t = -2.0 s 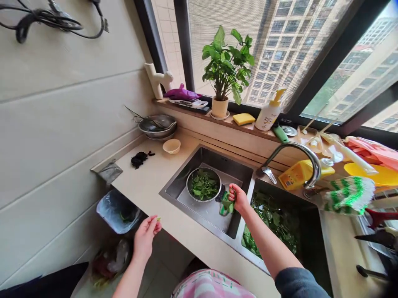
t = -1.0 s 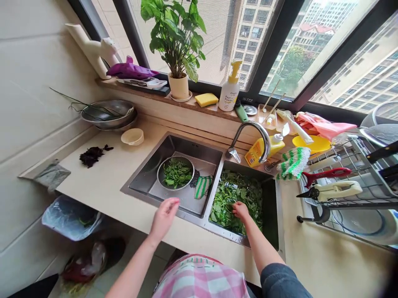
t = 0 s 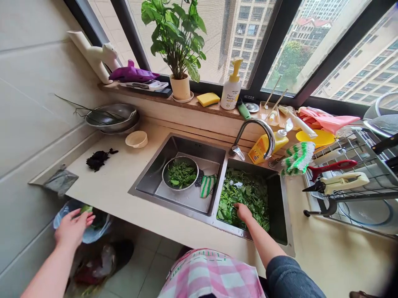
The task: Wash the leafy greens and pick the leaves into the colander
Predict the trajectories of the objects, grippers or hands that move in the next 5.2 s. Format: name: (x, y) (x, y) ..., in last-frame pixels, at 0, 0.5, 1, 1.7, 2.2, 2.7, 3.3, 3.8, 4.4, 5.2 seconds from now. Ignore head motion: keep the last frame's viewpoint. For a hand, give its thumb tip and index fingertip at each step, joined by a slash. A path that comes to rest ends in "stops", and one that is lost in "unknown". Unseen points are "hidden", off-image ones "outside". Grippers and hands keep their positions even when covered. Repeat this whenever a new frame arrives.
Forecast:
left hand: (93, 207)/(86, 211) (179, 192)/(179, 187) (244, 199)/(242, 202) (239, 196)/(237, 198) (245, 198)/(241, 200) (244, 199)/(244, 201) (236, 205)/(238, 204) (243, 207)/(243, 208) (236, 202)/(238, 202) (239, 200)/(241, 201)
right hand: (237, 211)/(233, 209) (234, 208)/(235, 208) (248, 203)/(249, 204) (245, 204)/(243, 207) (246, 201)/(244, 204) (245, 199)/(243, 204) (241, 212)/(241, 212) (243, 204)/(246, 209) (249, 203)/(245, 202) (256, 197)/(251, 199)

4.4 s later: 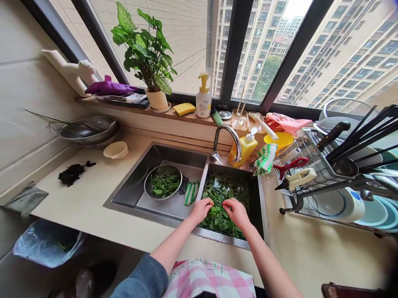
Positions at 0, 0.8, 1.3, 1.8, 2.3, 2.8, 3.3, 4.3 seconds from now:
leafy green sprig: (218, 211) (220, 209) (218, 210) (218, 208) (217, 211) (231, 213) (231, 218) (212, 211)
stem trimmings: hidden hidden hidden hidden hidden (207, 202) (194, 215) (208, 206)
left hand: (212, 205)/(214, 205) (213, 203)/(215, 204) (216, 203)/(215, 203) (218, 205)/(217, 205) (218, 204)/(216, 203) (209, 201)/(207, 198) (198, 206)/(197, 203) (214, 201)/(212, 205)
right hand: (225, 205)/(222, 205) (229, 199)/(226, 201) (223, 206)/(221, 208) (221, 205)/(220, 208) (218, 207)/(217, 209) (235, 201)/(236, 203) (228, 209)/(228, 208) (213, 207)/(213, 211)

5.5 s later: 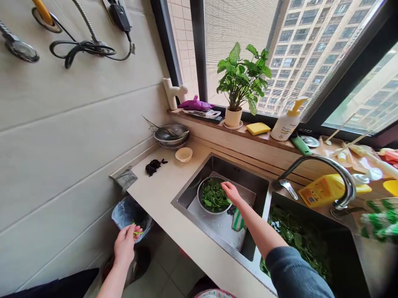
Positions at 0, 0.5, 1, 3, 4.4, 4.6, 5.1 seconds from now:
leafy green sprig: hidden hidden hidden (283, 270) (311, 266) (316, 271) (321, 270)
left hand: (138, 224)/(136, 226) (141, 217)/(138, 218) (149, 238)/(146, 234) (280, 261)/(283, 262) (318, 265)/(310, 262) (317, 274)/(310, 272) (321, 266)/(318, 269)
right hand: (222, 187)/(220, 187) (225, 196)/(223, 187) (269, 203)/(263, 203) (282, 259)/(286, 269) (321, 267)/(315, 267) (326, 269)/(323, 273) (324, 256)/(325, 262)

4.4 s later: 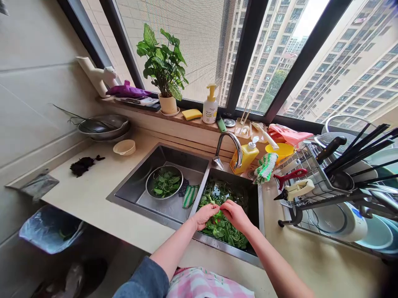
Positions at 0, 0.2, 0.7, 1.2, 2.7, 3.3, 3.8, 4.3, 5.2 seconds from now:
leafy green sprig: (218, 212) (222, 214) (224, 212) (222, 210) (217, 213) (197, 195) (161, 178) hidden hidden
left hand: (221, 209)/(220, 210) (222, 216)/(220, 216) (223, 209)/(223, 212) (223, 209)/(224, 211) (218, 216)/(220, 211) (197, 192)/(198, 196) (161, 178)/(162, 177) (216, 206)/(221, 202) (218, 211)/(218, 215)
right hand: (223, 210)/(220, 212) (228, 211)/(226, 214) (228, 202)/(228, 207) (224, 201)/(224, 205) (219, 215)/(218, 223) (216, 202)/(213, 202) (214, 225)/(215, 225) (223, 210)/(226, 216) (221, 212)/(222, 214)

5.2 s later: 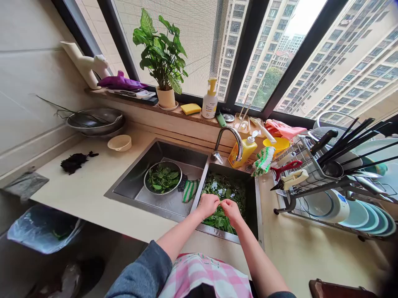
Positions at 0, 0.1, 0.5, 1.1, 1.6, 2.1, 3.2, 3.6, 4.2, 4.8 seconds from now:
leafy green sprig: (220, 206) (222, 205) (217, 205) (209, 203) (179, 183) hidden hidden hidden hidden hidden
leafy green sprig: hidden hidden hidden hidden hidden (228, 221) (213, 209) (215, 208) (214, 202) (172, 184)
left hand: (220, 202)/(220, 206) (218, 201)/(218, 205) (220, 206)/(220, 202) (211, 197)/(210, 198) (176, 178)/(176, 178) (177, 178)/(176, 180) (217, 200)/(214, 203) (217, 202)/(214, 202) (215, 196)/(212, 197) (166, 197)/(168, 198)
right hand: (222, 203)/(224, 205) (226, 201)/(226, 203) (227, 199)/(228, 202) (230, 200)/(230, 202) (228, 208)/(228, 206) (227, 216)/(230, 219) (219, 209)/(215, 210) (217, 205)/(217, 210) (215, 199)/(215, 204) (175, 175)/(176, 177)

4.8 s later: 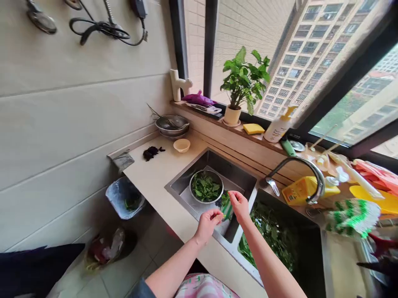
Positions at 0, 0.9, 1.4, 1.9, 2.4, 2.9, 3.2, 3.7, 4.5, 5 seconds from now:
pile of leafy greens: (267, 238) (267, 238) (267, 238) (266, 236) (272, 239) (280, 240) (302, 257) stops
small stem piece: (221, 215) (117, 215) hidden hidden hidden hidden hidden hidden hidden hidden
leafy green sprig: hidden hidden hidden hidden hidden hidden (273, 252) (298, 244) (284, 237) (283, 237)
left hand: (224, 215)/(223, 216) (114, 213)/(113, 216) unknown
right hand: (230, 193)/(228, 194) (119, 206)/(117, 194) (257, 228)/(257, 225) (265, 232)/(265, 227) (283, 277)/(277, 272) (281, 261)/(279, 257) (281, 255)/(276, 249) (309, 240)/(304, 235) (290, 240)/(286, 245) (290, 239)/(282, 237)

